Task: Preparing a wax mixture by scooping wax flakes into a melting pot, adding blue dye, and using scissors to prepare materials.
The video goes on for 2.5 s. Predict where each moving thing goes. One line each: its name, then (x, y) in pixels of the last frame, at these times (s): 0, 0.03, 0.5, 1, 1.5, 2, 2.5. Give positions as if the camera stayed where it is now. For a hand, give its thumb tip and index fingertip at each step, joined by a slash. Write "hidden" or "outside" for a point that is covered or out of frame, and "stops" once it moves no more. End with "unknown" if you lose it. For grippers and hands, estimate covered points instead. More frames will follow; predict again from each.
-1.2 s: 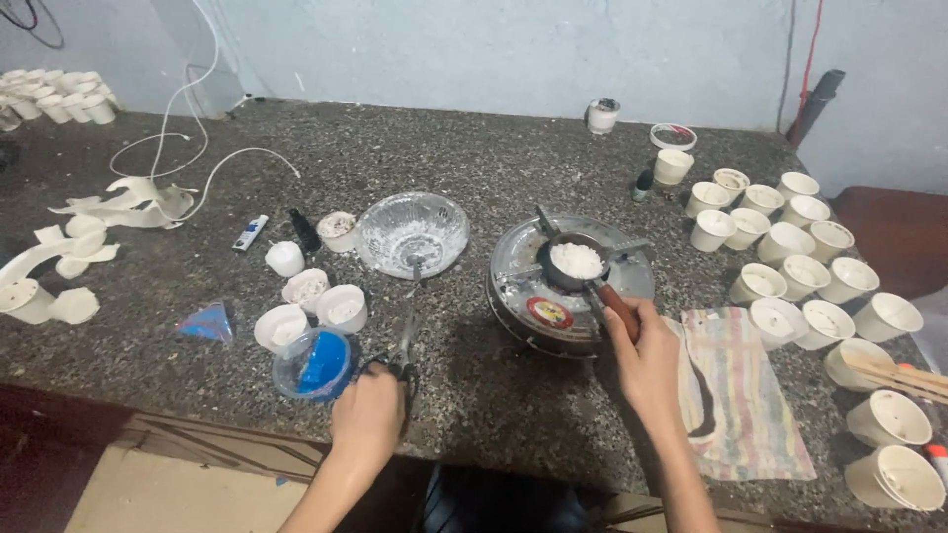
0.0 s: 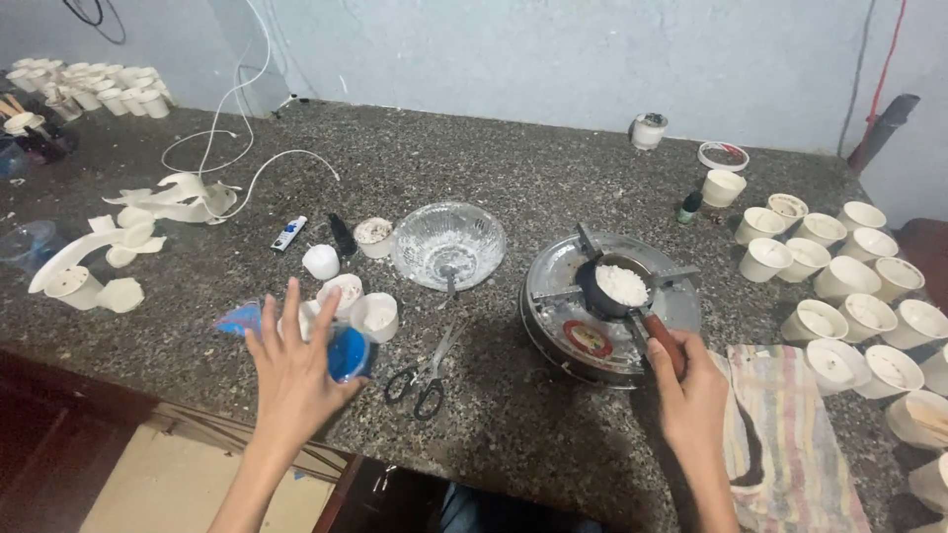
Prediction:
metal spoon: (450, 284) (450, 284) (450, 284) (450, 284) (445, 274) (423, 272) (434, 241)
left hand: (366, 389)/(332, 291) (362, 385)/(326, 288) (234, 309)/(228, 304) (331, 282)/(337, 271) (441, 281)/(451, 273) (412, 287)/(412, 285) (408, 246)/(405, 253)
right hand: (656, 343)/(653, 345) (655, 344)/(653, 344) (656, 342)/(654, 342) (655, 343)/(655, 344) (651, 337)/(648, 334) (654, 324)/(664, 317) (668, 338)/(689, 316)

